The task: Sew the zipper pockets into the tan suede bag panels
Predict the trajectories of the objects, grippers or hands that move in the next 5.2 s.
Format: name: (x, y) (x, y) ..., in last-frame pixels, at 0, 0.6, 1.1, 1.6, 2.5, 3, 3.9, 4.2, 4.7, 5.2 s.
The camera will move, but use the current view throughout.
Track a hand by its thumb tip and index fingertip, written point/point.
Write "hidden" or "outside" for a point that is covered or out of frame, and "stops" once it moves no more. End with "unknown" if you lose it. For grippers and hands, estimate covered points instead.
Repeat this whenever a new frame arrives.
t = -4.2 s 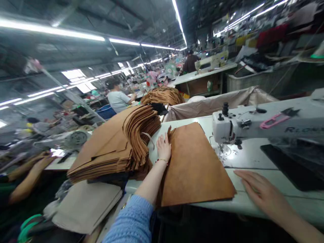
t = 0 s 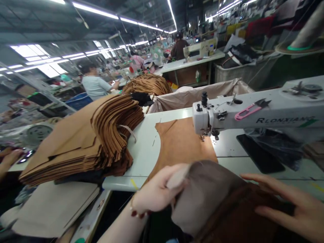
tan suede bag panel: (180, 148) (180, 148) (180, 148) (180, 148) (190, 150) stops
tan zipper pocket with gray lining: (223, 202) (174, 166) (181, 164) stops
left hand: (188, 182)/(196, 170) (185, 149)/(185, 143) (198, 140)/(195, 142) (195, 143)/(191, 145) (197, 143)/(193, 145) (197, 143)/(193, 144) (198, 142)/(192, 144) (197, 142)/(192, 144) (198, 142)/(200, 142) (198, 142)/(202, 145)
right hand: (259, 204)/(246, 177) (201, 194)/(197, 181) (212, 178)/(204, 171) (212, 187)/(201, 177) (217, 187)/(203, 175) (216, 187)/(203, 174) (214, 189)/(203, 176) (215, 189)/(203, 175) (215, 190)/(203, 176) (215, 191)/(203, 179)

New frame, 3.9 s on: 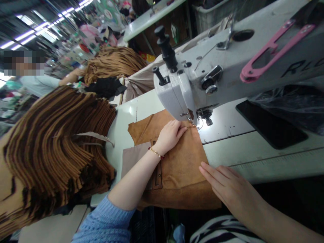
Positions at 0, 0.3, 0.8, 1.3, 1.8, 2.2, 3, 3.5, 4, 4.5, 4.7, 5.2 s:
tan suede bag panel: (173, 159) (174, 159) (173, 159) (172, 159) (165, 163) (156, 161) (154, 162) (155, 155) (171, 159) (173, 166) (176, 165) (176, 166)
tan zipper pocket with gray lining: (170, 162) (170, 162) (170, 163) (170, 163) (168, 162) (166, 158) (166, 156) (165, 153) stops
left hand: (187, 128)/(181, 131) (186, 128)/(181, 131) (186, 128)/(190, 127) (187, 129)/(193, 130) (188, 139)/(196, 130) (187, 136)/(195, 128) (188, 137)/(196, 131) (186, 134)/(194, 130) (191, 158)/(197, 147) (190, 171)/(203, 166) (190, 172)/(203, 167) (191, 169)/(200, 162)
right hand: (217, 182)/(200, 170) (217, 182)/(200, 169) (218, 183)/(201, 170) (217, 184)/(201, 172) (216, 182)/(201, 171) (211, 180)/(199, 166) (212, 180)/(198, 168) (212, 175)/(198, 164) (208, 172)/(198, 160) (225, 186)/(210, 176) (227, 189)/(211, 177) (221, 190)/(208, 177)

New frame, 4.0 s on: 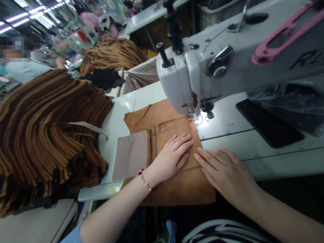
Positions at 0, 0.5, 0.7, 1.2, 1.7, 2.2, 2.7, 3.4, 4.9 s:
tan suede bag panel: (170, 150) (170, 150) (171, 150) (171, 152) (169, 152) (169, 149) (170, 142) (166, 129) (163, 125)
tan zipper pocket with gray lining: (162, 147) (164, 147) (164, 147) (164, 148) (161, 148) (160, 139) (159, 131) (157, 119) (154, 118)
left hand: (188, 154)/(195, 143) (186, 167)/(200, 162) (186, 168)/(200, 164) (188, 164)/(197, 158) (191, 152)/(199, 143) (188, 143)/(196, 134) (186, 133)/(193, 127) (181, 132)/(192, 129) (178, 126)/(190, 122)
right hand: (205, 168)/(195, 156) (222, 182)/(207, 172) (223, 186)/(208, 174) (216, 187)/(204, 173) (221, 184)/(204, 172) (219, 169)/(201, 162) (211, 155)/(197, 147) (202, 138)/(192, 130) (206, 134)/(197, 129)

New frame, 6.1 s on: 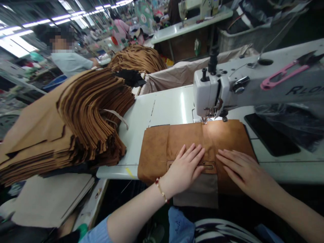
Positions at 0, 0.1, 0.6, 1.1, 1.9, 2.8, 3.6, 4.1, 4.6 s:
tan suede bag panel: (195, 152) (197, 152) (198, 153) (197, 152) (194, 153) (199, 158) (187, 151) (187, 150) (193, 148)
tan zipper pocket with gray lining: (192, 159) (192, 159) (192, 159) (192, 159) (191, 159) (192, 158) (190, 156) (190, 154) (194, 152)
left hand: (204, 168)/(207, 150) (206, 183)/(207, 162) (206, 185)/(207, 167) (204, 185)/(208, 167) (204, 184)/(207, 166) (197, 194)/(204, 172) (193, 180)/(204, 171) (193, 179)/(205, 172) (206, 171)/(198, 178)
right hand: (227, 169)/(217, 158) (233, 182)/(220, 172) (207, 155)/(209, 155) (250, 158)/(248, 142) (235, 186)/(224, 168) (260, 214)/(242, 206) outside unknown

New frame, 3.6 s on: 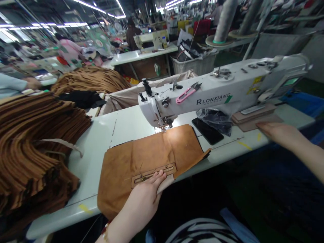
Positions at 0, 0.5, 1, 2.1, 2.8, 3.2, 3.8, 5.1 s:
tan suede bag panel: (149, 162) (150, 160) (151, 157) (157, 158) (157, 156) (163, 158) (161, 162) (162, 161)
gray-brown insert piece: (267, 120) (264, 127) (259, 137) hidden hidden hidden hidden hidden
left hand: (158, 188)/(168, 176) (157, 187)/(169, 177) (162, 174)/(160, 184) (162, 185)/(167, 181) (163, 182)/(163, 184) (175, 200)/(169, 177) (173, 198)/(169, 178) (165, 197)/(170, 173)

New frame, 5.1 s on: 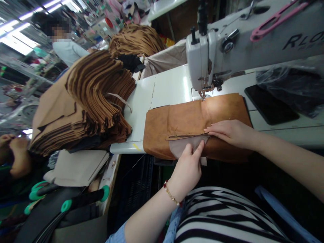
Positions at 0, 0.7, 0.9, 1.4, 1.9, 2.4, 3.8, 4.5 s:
left hand: (195, 158)/(204, 140) (196, 152)/(205, 145) (196, 152)/(205, 146) (207, 144)/(206, 137) (205, 142)/(205, 140) (204, 142)/(205, 140) (203, 156)/(208, 143) (174, 135)/(174, 123)
right hand: (211, 133)/(205, 133) (223, 144)/(215, 134) (225, 169)/(222, 170) (221, 142)/(216, 135) (214, 136)/(215, 138) (217, 147)/(213, 137) (222, 149)/(209, 138) (221, 150)/(208, 140)

